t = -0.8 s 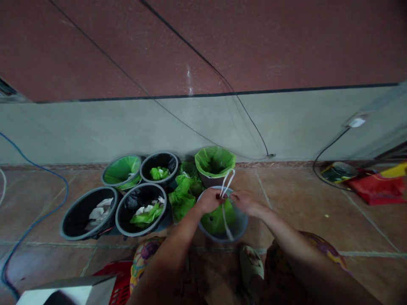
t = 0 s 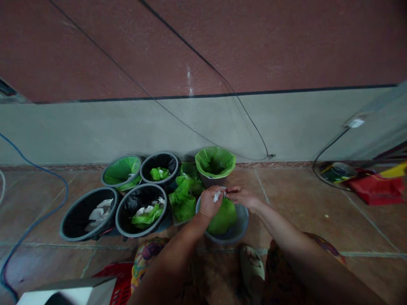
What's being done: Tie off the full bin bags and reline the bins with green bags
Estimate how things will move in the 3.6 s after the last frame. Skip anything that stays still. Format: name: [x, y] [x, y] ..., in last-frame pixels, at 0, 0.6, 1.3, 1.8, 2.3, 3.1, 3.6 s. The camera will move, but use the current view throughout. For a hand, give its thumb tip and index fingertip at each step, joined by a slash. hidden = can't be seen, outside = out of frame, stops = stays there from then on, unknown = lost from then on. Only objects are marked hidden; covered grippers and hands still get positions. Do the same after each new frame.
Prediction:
left hand: [222, 193]/[226, 194] [224, 194]/[227, 194] [222, 198]/[224, 204] [221, 193]/[221, 200] [231, 199]/[227, 198] [225, 192]/[225, 199] [223, 198]/[227, 197]
right hand: [224, 196]/[224, 195] [228, 192]/[222, 186] [242, 195]/[241, 201] [237, 198]/[241, 202] [225, 192]/[232, 200] [226, 193]/[226, 197] [231, 197]/[232, 203]

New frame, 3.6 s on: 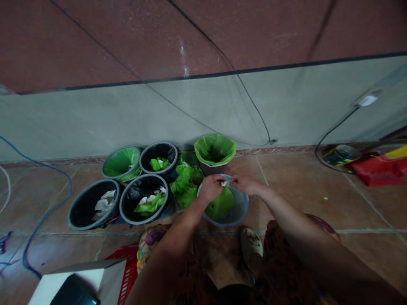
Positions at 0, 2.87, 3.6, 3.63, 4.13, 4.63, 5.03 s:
full green bin bag with white drawstring: [221, 202] [233, 186] [228, 185] [228, 185] [227, 188] [220, 206] [221, 204]
left hand: [223, 185]/[227, 184] [201, 198]/[208, 195] [201, 183]/[199, 178] [201, 183]/[199, 178] [204, 182]/[205, 178] [226, 193]/[224, 180] [220, 187]/[222, 189]
right hand: [231, 184]/[232, 189] [268, 163]/[268, 158] unknown

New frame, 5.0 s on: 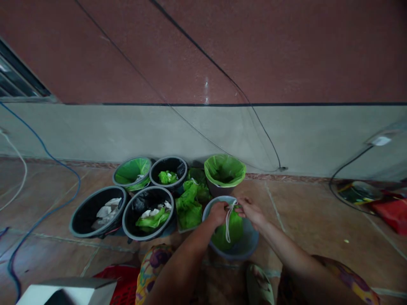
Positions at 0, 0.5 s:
left hand: [230, 210]/[231, 213] [230, 207]/[233, 195]
right hand: [236, 200]/[236, 200] [233, 207]/[232, 207]

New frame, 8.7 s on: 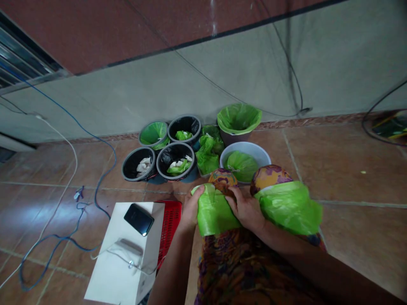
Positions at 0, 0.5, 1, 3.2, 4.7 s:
roll of green bin bags: [210, 210] [211, 208] [212, 208] [217, 207] [227, 212]
new green bin bag: [287, 208] [291, 205] [296, 207] [290, 191] [290, 208]
left hand: [204, 186]/[208, 188] [202, 188]/[209, 188] [201, 189]/[208, 188] [223, 206]/[201, 181] [223, 203]/[231, 200]
right hand: [226, 196]/[226, 189] [228, 195]/[227, 190] [231, 195]/[228, 191] [230, 217]/[245, 227] [238, 204]/[233, 195]

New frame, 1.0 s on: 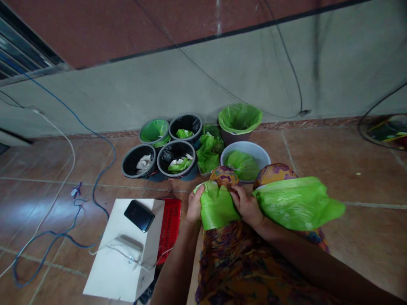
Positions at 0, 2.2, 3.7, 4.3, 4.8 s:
roll of green bin bags: [213, 205] [219, 203] [230, 207] [226, 211] [228, 210]
new green bin bag: [295, 204] [291, 188] [291, 203] [283, 199] [274, 205]
left hand: [203, 185]/[210, 185] [225, 202]/[203, 178] [225, 199]/[233, 196] [225, 195]/[222, 195] [222, 189]/[225, 191]
right hand: [232, 193]/[229, 188] [232, 213]/[246, 222] [241, 200]/[236, 191] [249, 195]/[249, 193] [256, 194]/[250, 192]

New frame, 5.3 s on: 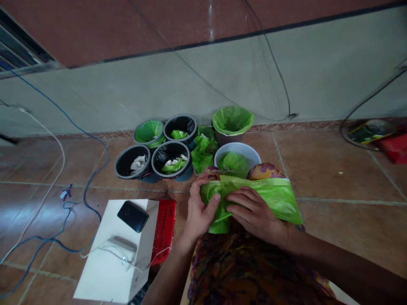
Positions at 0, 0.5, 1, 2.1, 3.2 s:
roll of green bin bags: [214, 203] [216, 198] [228, 198] [231, 195] [233, 202]
new green bin bag: [273, 199] [271, 195] [254, 218] [258, 215] [278, 194]
left hand: [217, 197]/[210, 185] [227, 217]/[229, 216] [231, 211]/[236, 216] [240, 202]/[237, 211] [231, 204]/[231, 205]
right hand: [232, 214]/[225, 213] [232, 216]/[239, 222] [239, 210]/[246, 218] [238, 203]/[248, 212] [263, 186]/[254, 184]

